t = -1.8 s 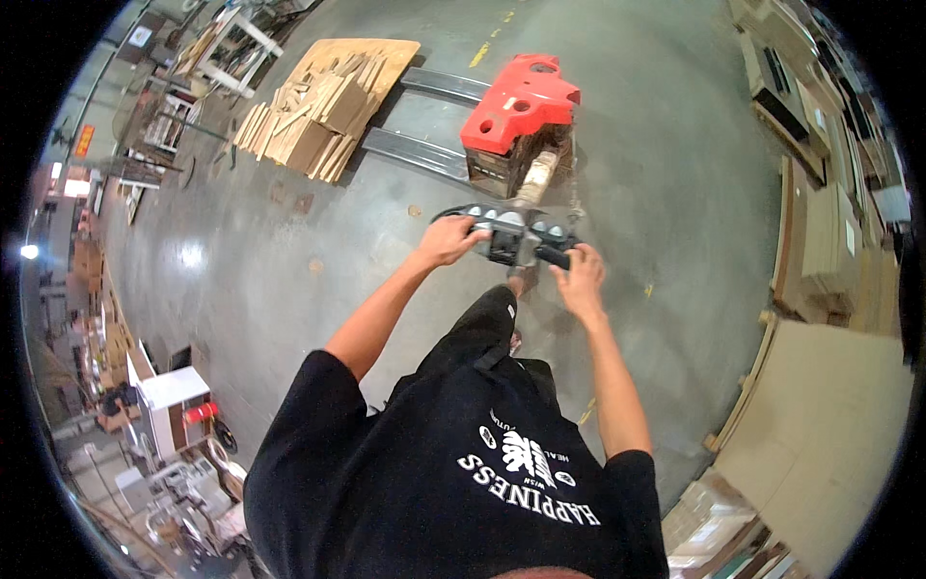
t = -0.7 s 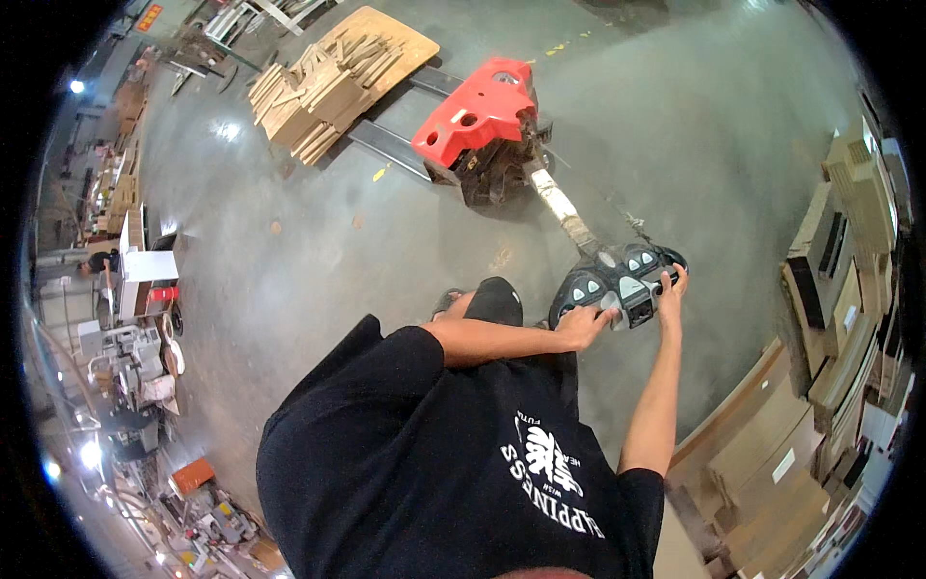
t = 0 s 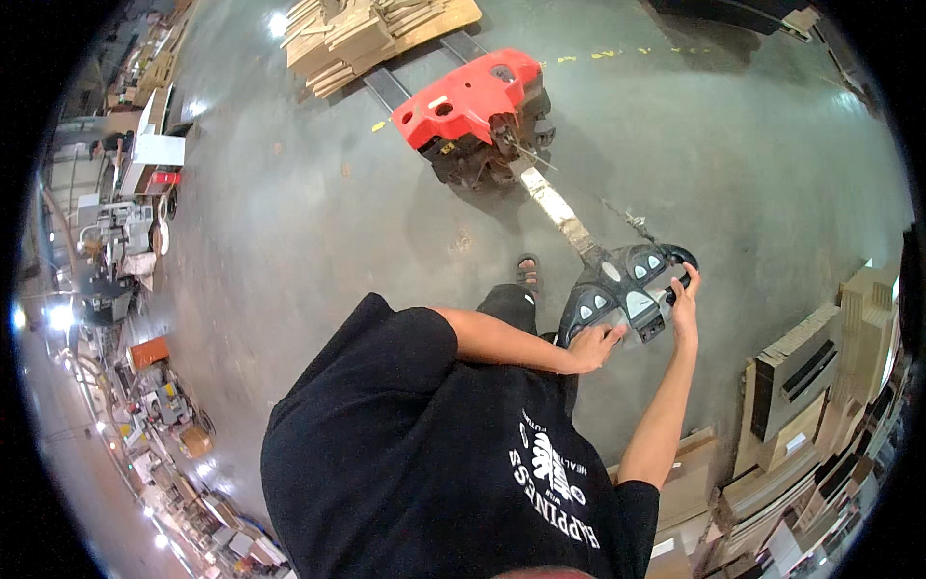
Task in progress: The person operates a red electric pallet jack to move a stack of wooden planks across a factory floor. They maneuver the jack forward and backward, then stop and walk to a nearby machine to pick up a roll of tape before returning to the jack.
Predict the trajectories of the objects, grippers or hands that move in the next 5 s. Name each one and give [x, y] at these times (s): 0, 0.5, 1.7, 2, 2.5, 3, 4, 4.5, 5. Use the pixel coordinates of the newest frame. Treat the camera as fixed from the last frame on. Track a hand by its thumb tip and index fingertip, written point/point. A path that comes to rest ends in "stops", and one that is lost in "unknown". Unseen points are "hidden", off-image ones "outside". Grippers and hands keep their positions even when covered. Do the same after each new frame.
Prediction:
red electric pallet jack: [475, 119] [471, 124] [436, 150] [420, 148] [397, 141] [397, 138] [378, 139] [352, 124] [343, 135]
left hand: [619, 325]/[603, 346] [633, 281]/[627, 301] [639, 244]/[639, 260] [637, 230]/[621, 237] [564, 222]/[572, 235] [543, 248]/[560, 272] [480, 274]/[486, 287] [400, 300]/[398, 306] [385, 298]/[388, 306]
right hand: [670, 277]/[681, 262] [668, 223]/[674, 206] [653, 175]/[653, 163] [635, 151]/[636, 140] [576, 147]/[581, 133] [567, 170]/[576, 156] [506, 193]/[514, 176] [451, 250]/[453, 227] [446, 281]/[438, 253]

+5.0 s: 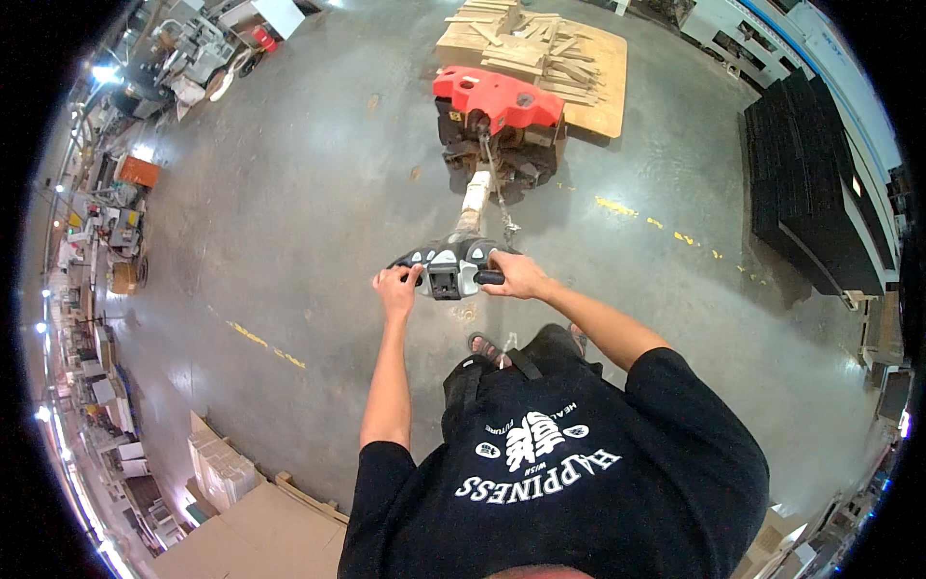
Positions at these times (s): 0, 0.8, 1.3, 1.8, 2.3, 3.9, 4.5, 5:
red electric pallet jack: [495, 116] [517, 111] [508, 96] [509, 96] [509, 93] [518, 90] [520, 86] [522, 84]
left hand: [421, 267]/[413, 276] [439, 258]/[426, 267] [452, 248]/[443, 236] [474, 245]/[469, 231] [472, 260]/[469, 237] [462, 254]/[456, 238] [462, 264]/[457, 242] [457, 263]/[453, 242]
right hand: [485, 290]/[491, 263] [496, 302]/[507, 256] [512, 274]/[535, 236] [541, 269]/[557, 231] [536, 279]/[535, 239] [521, 274]/[519, 234] stops

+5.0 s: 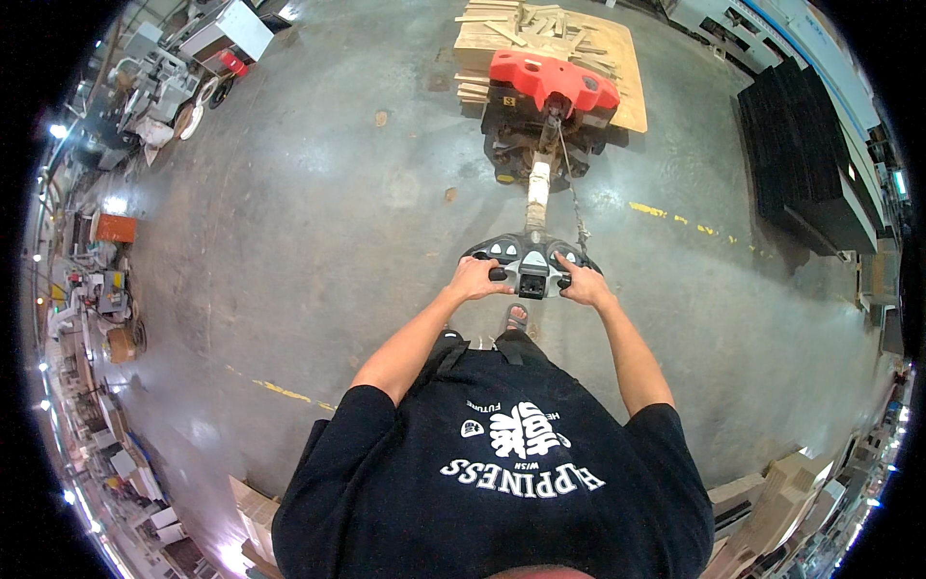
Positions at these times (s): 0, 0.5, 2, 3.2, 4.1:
red electric pallet jack: [548, 98] [552, 98] [549, 97] [551, 115] [553, 117]
left hand: [512, 294]/[498, 271] [506, 291]/[491, 268] [507, 296]/[493, 269] [503, 311]/[498, 281] [492, 286]/[489, 255]
right hand: [565, 293]/[558, 252] [560, 290]/[560, 248] [563, 292]/[575, 252] [564, 312]/[580, 277] [551, 289]/[569, 261]

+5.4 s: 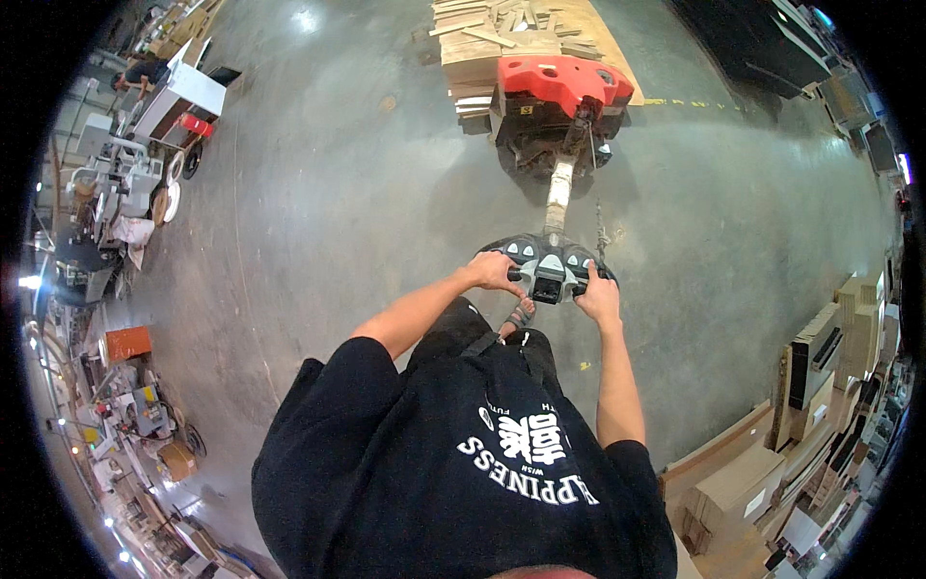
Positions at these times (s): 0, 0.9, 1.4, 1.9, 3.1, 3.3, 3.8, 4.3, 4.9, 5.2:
red electric pallet jack: [561, 101] [546, 113] [593, 101] [555, 102] [599, 125] [606, 132] [595, 132] [630, 166] [593, 163] [577, 167]
wooden pallet stacked with planks: [530, 38] [504, 55] [561, 40] [522, 46] [570, 53] [581, 59] [570, 64] [612, 96] [559, 83] [533, 83]
left hand: [522, 298]/[515, 271] [520, 295]/[514, 268] [528, 273]/[518, 248] [502, 281]/[496, 253] [518, 285]/[512, 259] [519, 287]/[514, 257] [513, 278]/[507, 246] [545, 314]/[535, 280] [521, 342]/[518, 310] [509, 351]/[508, 318]
right hand: [581, 295]/[595, 261] [578, 296]/[592, 265] [582, 274]/[595, 248] [557, 283]/[572, 254] [563, 293]/[581, 270] [563, 295]/[582, 271] [560, 286]/[577, 263] [584, 317]/[600, 294] [566, 346]/[584, 319] [556, 354]/[575, 327]

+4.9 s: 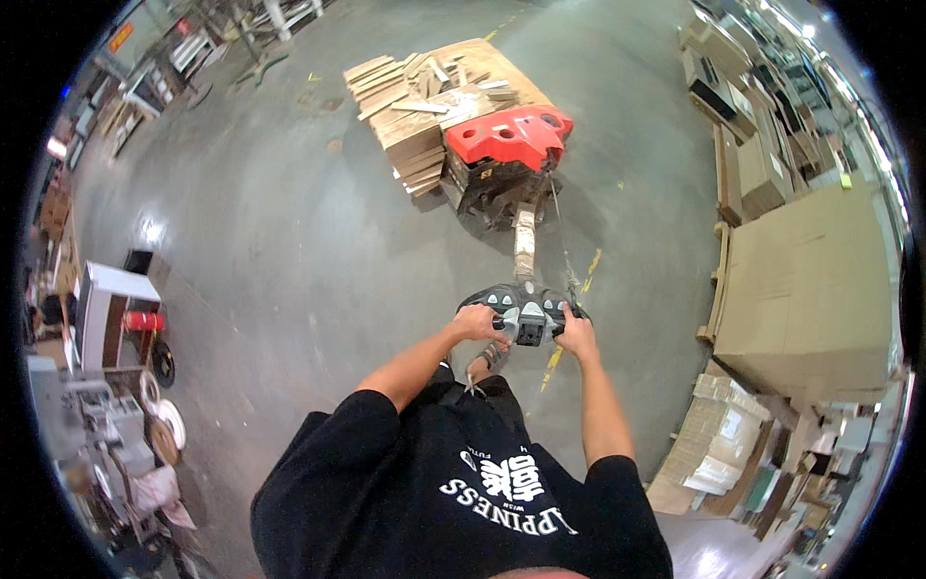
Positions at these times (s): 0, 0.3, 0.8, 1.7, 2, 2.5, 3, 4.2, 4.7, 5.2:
red electric pallet jack: [506, 153] [494, 163] [510, 222] [513, 248] [523, 245] [522, 240] [503, 254] [515, 291] [514, 307] [498, 331]
wooden pallet stacked with planks: [446, 98] [425, 108] [435, 164] [446, 193] [452, 188] [484, 178] [462, 191] [456, 239] [459, 251] [457, 274]
left hand: [510, 345]/[498, 319] [502, 359]/[492, 330] [509, 416]/[500, 384] [537, 432]/[522, 401] [540, 421]/[525, 390] [501, 423]/[489, 392] [493, 445]/[477, 415] [540, 438]/[525, 410] [523, 462]/[511, 434] [490, 494]/[479, 461]
right hand: [561, 336]/[568, 303] [555, 348]/[562, 314] [562, 400]/[573, 365] [584, 403]/[589, 372] [587, 395]/[593, 365] [550, 405]/[557, 375] [542, 421]/[547, 389] [587, 411]/[590, 380] [574, 439]/[578, 409] [537, 475]/[545, 443]

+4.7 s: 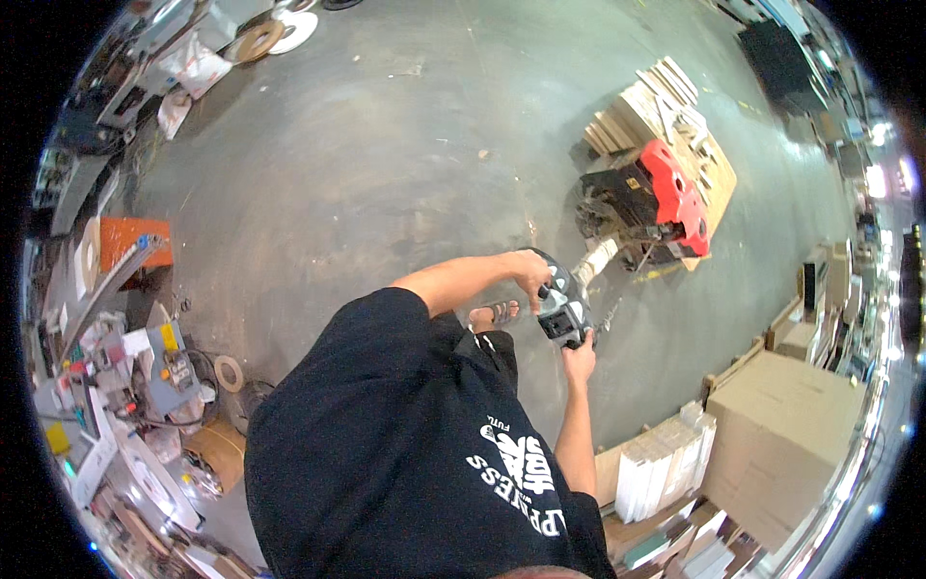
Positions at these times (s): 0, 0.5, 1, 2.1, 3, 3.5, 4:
red electric pallet jack: [657, 203] [642, 198] [635, 189] [615, 168] [591, 178] [599, 174] [591, 176]
wooden pallet stacked with planks: [673, 138] [669, 141] [669, 133] [640, 111] [624, 134] [638, 135] [632, 137]
left hand: [532, 313]/[539, 286] [482, 306]/[497, 276] [446, 291]/[464, 264] [437, 302]/[457, 274] [416, 297]/[436, 275] [397, 299]/[415, 271] [383, 301]/[401, 274]
right hand: [568, 347]/[593, 329] [520, 340]/[554, 322] [493, 334]/[527, 310] [483, 344]/[515, 313] [463, 342]/[497, 308] [449, 347]/[485, 310] [435, 349]/[472, 310]

